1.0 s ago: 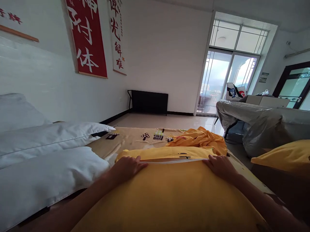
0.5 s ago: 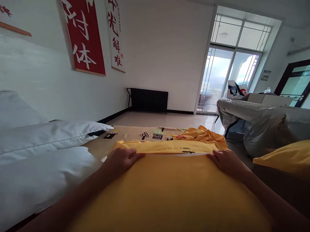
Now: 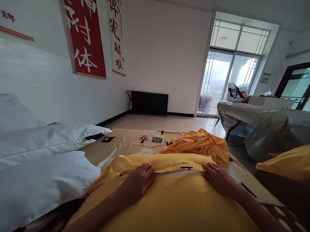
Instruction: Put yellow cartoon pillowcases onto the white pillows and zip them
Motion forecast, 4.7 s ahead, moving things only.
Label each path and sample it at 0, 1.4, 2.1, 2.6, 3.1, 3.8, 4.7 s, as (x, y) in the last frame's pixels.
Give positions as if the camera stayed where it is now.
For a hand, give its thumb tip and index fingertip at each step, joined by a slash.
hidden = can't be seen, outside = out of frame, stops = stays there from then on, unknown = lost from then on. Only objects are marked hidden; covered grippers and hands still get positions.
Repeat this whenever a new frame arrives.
pillow in yellow cartoon pillowcase: (167, 197) (168, 199) (164, 200) (165, 197) (164, 194) (164, 191) (160, 190)
left hand: (153, 176)/(154, 175) (200, 187)/(196, 182) (197, 182)/(196, 182) (200, 177)/(205, 170) (228, 191)/(228, 179) (228, 183)/(220, 181) (229, 182)/(222, 181)
right hand: (204, 173)/(202, 171) (204, 168)/(204, 170) (206, 171)/(204, 173) (218, 174)/(212, 173) (229, 170)/(220, 165) (224, 164)/(218, 159) (228, 167)/(219, 162)

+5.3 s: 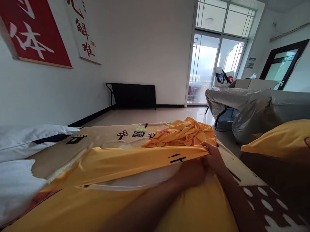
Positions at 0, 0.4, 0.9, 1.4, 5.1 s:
pillow in yellow cartoon pillowcase: (127, 197) (125, 195) (126, 198) (127, 198) (124, 191)
right hand: (203, 154)/(198, 149) (208, 161)/(196, 151) (209, 155)/(202, 147) (209, 155)/(203, 146) (199, 155)/(199, 151)

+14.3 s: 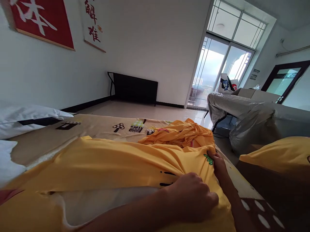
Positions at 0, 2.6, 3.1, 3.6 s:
pillow in yellow cartoon pillowcase: (116, 189) outside (29, 179) (82, 158)
right hand: (207, 151)/(207, 152) (236, 111)/(234, 129) (238, 134)/(227, 134) (220, 151)/(212, 144)

